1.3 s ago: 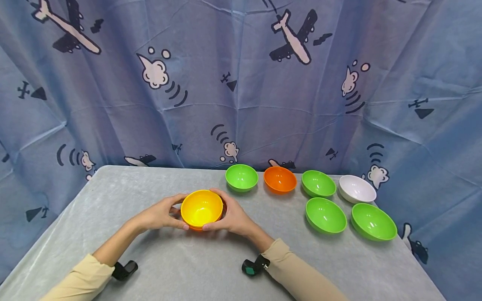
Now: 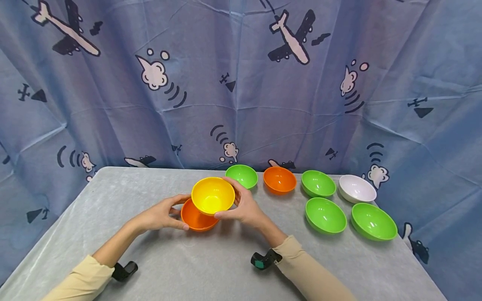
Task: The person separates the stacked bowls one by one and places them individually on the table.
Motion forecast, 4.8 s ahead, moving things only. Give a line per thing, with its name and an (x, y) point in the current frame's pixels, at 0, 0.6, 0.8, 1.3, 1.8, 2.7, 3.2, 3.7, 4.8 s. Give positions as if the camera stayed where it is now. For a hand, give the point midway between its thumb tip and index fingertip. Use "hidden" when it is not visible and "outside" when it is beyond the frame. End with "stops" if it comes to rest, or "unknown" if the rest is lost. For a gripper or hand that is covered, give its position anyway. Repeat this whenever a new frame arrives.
yellow bowl: (213, 196) (224, 195) (228, 194) (241, 196) (255, 199) (272, 212) (278, 213) stops
right hand: (228, 194) (238, 193) (242, 192) (254, 194) (267, 197) (284, 209) (289, 211) stops

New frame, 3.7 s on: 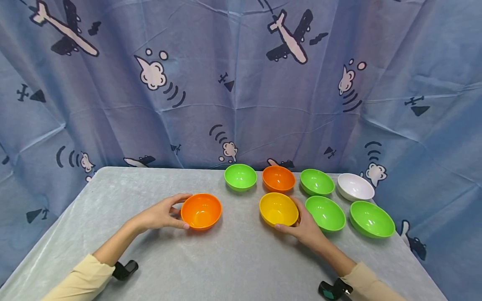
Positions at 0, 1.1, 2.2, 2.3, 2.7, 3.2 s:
orange bowl: (201, 212) (203, 212) (217, 206) (219, 205) (229, 206) (237, 209)
left hand: (200, 209) (205, 209) (221, 203) (223, 202) (232, 203) (239, 206)

